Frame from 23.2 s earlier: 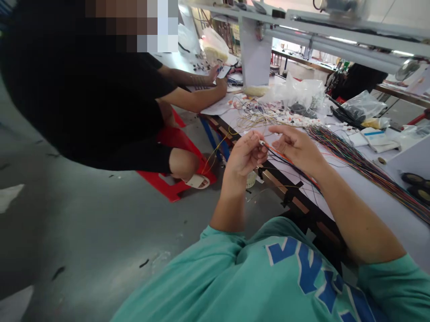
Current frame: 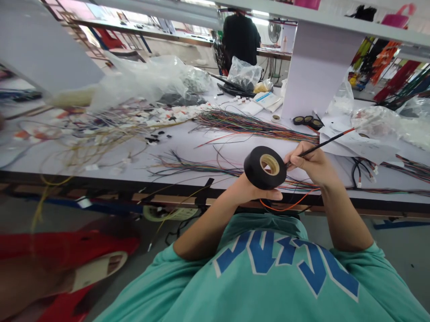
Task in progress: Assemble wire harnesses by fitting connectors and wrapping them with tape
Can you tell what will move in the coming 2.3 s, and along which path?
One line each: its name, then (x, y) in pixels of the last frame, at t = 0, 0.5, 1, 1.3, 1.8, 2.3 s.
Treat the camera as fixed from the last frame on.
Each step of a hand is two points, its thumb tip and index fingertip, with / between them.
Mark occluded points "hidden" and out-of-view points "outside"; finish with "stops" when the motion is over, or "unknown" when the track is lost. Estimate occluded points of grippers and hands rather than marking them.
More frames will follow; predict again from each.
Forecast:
orange and black wires with white connector: (288, 164) (285, 165) (288, 170) (285, 168) (288, 155) (284, 163)
black tape roll: (265, 167) (277, 162) (288, 185) (286, 191) (273, 154) (266, 160)
left hand: (283, 195)/(274, 172) (279, 182)/(278, 168) (286, 177)/(280, 177) (283, 176)/(277, 175) (281, 162)/(270, 160) (280, 168)/(271, 173)
right hand: (289, 159)/(293, 162) (288, 161)/(293, 165) (289, 166)/(295, 169) (287, 163)/(292, 164) (279, 152)/(286, 156) (279, 161)/(281, 165)

